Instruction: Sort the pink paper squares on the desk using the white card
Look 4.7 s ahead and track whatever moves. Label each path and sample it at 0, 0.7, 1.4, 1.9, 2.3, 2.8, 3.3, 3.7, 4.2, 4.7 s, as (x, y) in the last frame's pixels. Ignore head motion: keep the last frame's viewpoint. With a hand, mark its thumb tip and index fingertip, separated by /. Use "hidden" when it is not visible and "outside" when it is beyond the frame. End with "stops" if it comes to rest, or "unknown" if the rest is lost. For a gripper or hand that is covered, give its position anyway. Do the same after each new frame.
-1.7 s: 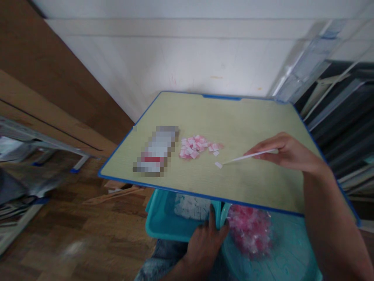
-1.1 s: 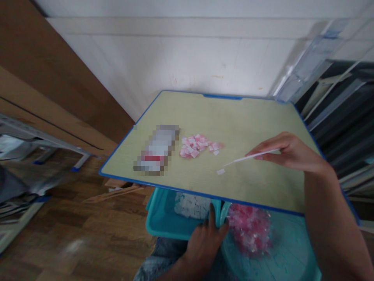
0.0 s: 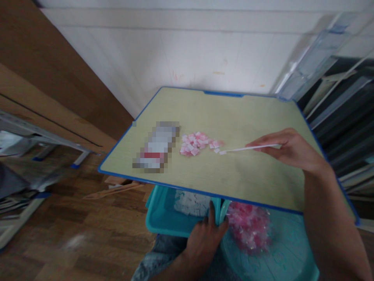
white plastic card: (251, 148) (253, 154) (227, 165) (237, 168) (243, 157) (240, 142) (248, 157) (247, 161) (242, 158) (243, 161)
narrow white paper piece: (223, 153) (222, 159) (202, 169) (199, 171) stops
small white paper square: (217, 151) (217, 151) (217, 151) (217, 151) (217, 151) (217, 151) (218, 159) (218, 166) (220, 171) (219, 168)
right hand: (257, 153)/(249, 151) (258, 156)/(250, 153) (239, 167)/(225, 165) (250, 167)/(240, 168) (251, 155)/(242, 155) (249, 146)/(239, 143) (258, 157)/(246, 157) (255, 159)/(243, 160) (251, 158)/(239, 158) (254, 160)/(242, 162)

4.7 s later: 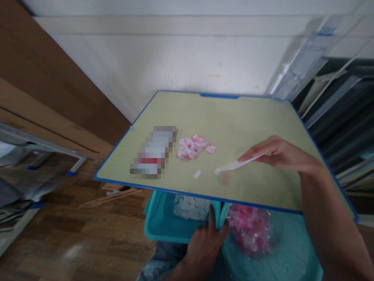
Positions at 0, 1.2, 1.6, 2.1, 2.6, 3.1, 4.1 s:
white plastic card: (241, 163) (232, 170) (262, 180) (272, 174) (269, 156) (276, 173) (247, 151)
small white paper square: (217, 171) (200, 167) stops
translucent pink square: (224, 179) hidden hidden (267, 194) (266, 195) (269, 196) hidden
left hand: (217, 234)/(227, 222) (218, 234)/(228, 223) (218, 233)/(227, 223) (216, 235)/(226, 222) (214, 235)/(226, 222) (217, 232)/(228, 221) (219, 252)/(226, 220)
right hand: (252, 161)/(240, 164) (255, 164)/(236, 174) (280, 170)/(265, 183) (291, 167)/(279, 174) (273, 151)/(269, 150) (280, 170)/(276, 168) (254, 146)/(251, 128)

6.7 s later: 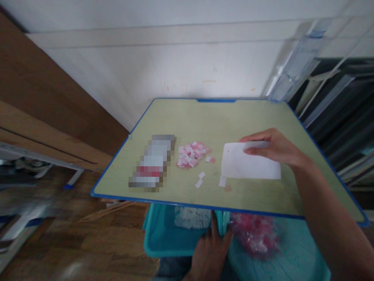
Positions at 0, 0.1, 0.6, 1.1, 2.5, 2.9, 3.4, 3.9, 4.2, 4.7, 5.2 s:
white plastic card: (251, 161) (247, 164) (236, 155) (250, 169) (245, 160) (251, 179) (256, 181) (260, 193) (265, 163) (273, 190) (293, 203)
larger white paper square: (223, 181) (220, 188) (206, 187) stops
translucent pink square: (228, 187) (226, 191) (226, 191) (229, 197) (248, 201) (250, 201) (255, 204) hidden hidden hidden hidden
right hand: (247, 151)/(240, 144) (241, 157)/(234, 150) (237, 147)/(233, 139) (249, 161)/(238, 152) (246, 154)/(236, 143) (251, 171)/(236, 163) (256, 174)/(240, 167) (259, 184)/(241, 177) (268, 157)/(257, 148) (274, 184)/(262, 171) (299, 201)/(283, 186)

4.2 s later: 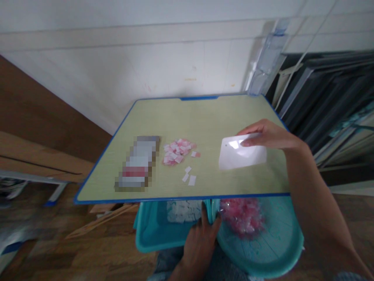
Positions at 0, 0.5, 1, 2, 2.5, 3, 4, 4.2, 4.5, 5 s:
white plastic card: (243, 151) (251, 175) (265, 183) (256, 193) (244, 205) (248, 207) (215, 155) (216, 162) (213, 174) (219, 175)
translucent pink square: (198, 155) (198, 155) (198, 155) (198, 155) (198, 155) (198, 155) (206, 168) (208, 193) hidden hidden
right hand: (243, 146)/(235, 139) (250, 169)/(242, 160) (269, 180)/(257, 169) (265, 198)/(246, 192) (276, 217)/(248, 208) (283, 217)/(255, 205) (225, 152)/(216, 154) (229, 157)/(219, 160) (226, 169)/(222, 177) (230, 164)/(230, 177)

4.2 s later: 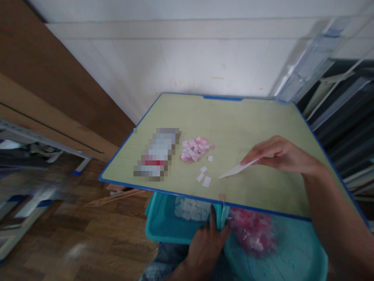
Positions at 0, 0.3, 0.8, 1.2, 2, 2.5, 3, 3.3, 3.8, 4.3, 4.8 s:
white plastic card: (240, 168) (235, 180) (239, 181) (273, 192) (286, 188) (295, 205) (295, 193) (293, 202) (288, 229) (282, 229) (286, 229)
right hand: (255, 165)/(243, 166) (250, 177)/(245, 186) (253, 173)/(253, 187) (282, 180)/(289, 195) (305, 191)/(289, 183) (313, 211)/(295, 198) (309, 195)/(296, 181) (311, 206)/(295, 193) (332, 250)/(298, 229) (331, 272)/(291, 235) (326, 247)/(296, 230)

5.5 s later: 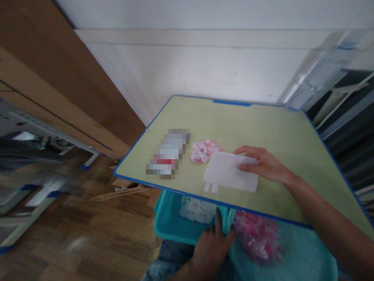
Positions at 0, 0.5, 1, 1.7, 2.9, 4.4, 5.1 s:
white plastic card: (231, 172) (249, 161) (252, 173) (254, 157) (287, 197) (257, 162) (222, 179)
narrow white paper piece: (207, 187) (207, 187) (207, 187) (207, 187) (207, 187) (207, 187) (196, 200)
small white paper square: (215, 179) (215, 179) (215, 179) (215, 179) (215, 179) (215, 179) (198, 194)
larger white paper square: (214, 188) (214, 188) (214, 188) (214, 188) (214, 188) (214, 188) (203, 202)
small white paper square: (220, 164) (220, 166) (221, 186) (216, 186) (216, 186) (216, 186) (209, 196)
right hand: (244, 167)/(235, 154) (255, 156)/(252, 147) (255, 168)/(249, 160) (260, 154)/(257, 147) (297, 191)/(288, 199) (269, 161)/(265, 155) (231, 175)/(227, 171)

